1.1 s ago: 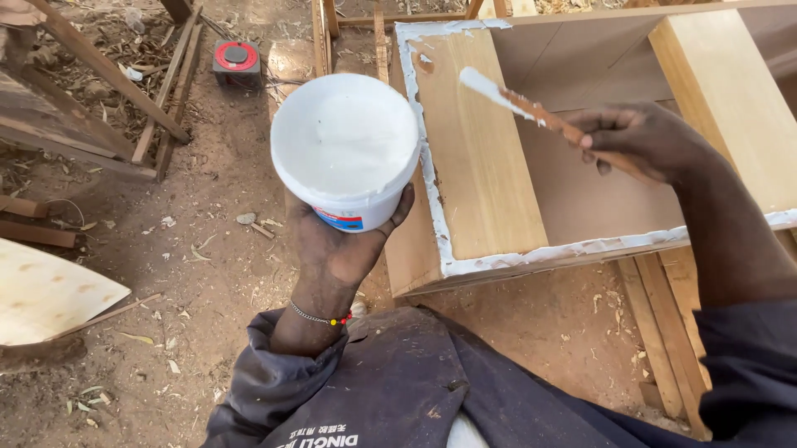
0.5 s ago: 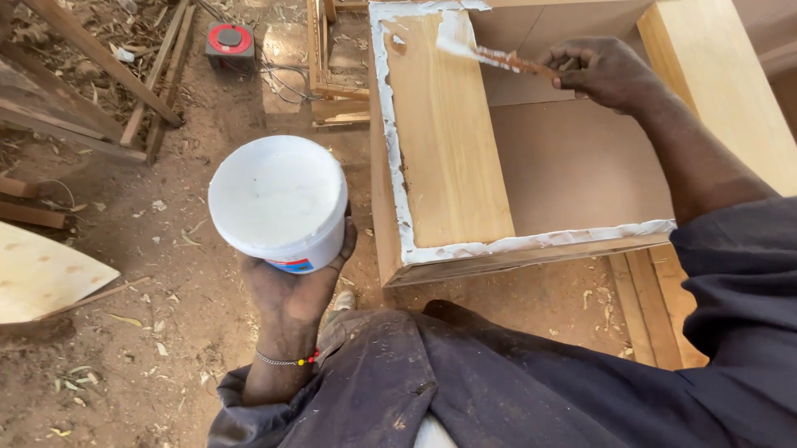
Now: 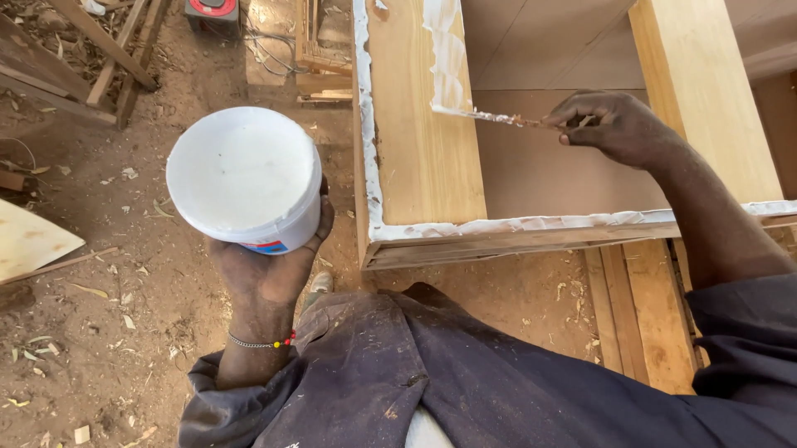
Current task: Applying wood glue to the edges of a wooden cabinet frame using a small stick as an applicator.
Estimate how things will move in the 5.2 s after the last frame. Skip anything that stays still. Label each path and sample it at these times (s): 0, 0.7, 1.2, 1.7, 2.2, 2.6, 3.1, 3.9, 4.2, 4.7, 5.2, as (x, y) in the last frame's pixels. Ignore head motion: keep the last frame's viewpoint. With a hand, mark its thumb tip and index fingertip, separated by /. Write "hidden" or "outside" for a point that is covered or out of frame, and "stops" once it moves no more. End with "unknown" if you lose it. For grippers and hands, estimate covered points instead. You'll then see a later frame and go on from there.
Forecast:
white plastic glue tub: (245, 179) (249, 188) (259, 189) (314, 184) (313, 148) (300, 143) (271, 174) (249, 174) (240, 175) (237, 180) (237, 204)
wooden glue applicator stick: (513, 119) (528, 177) (544, 96) (401, 164) (492, 144) (508, 64) (451, 26) (502, 183) (531, 174) (515, 170) (489, 45)
left hand: (212, 204)/(267, 159) (221, 216)/(270, 171) (229, 216)/(279, 171) (247, 200)/(294, 158) (243, 163)/(294, 131) (241, 168)/(292, 120) (219, 190)/(264, 151) (208, 198)/(254, 159) (211, 202)/(249, 161) (204, 204)/(243, 164) (185, 228)/(229, 182)
right hand: (559, 137)/(547, 126) (578, 181)/(562, 177) (609, 106)/(607, 107) (493, 143)/(438, 137) (550, 154)/(525, 151) (547, 98)/(522, 66) (505, 46)/(471, 31) (561, 188)/(536, 185) (577, 179)/(552, 167) (556, 173)/(535, 164) (534, 67)/(514, 45)

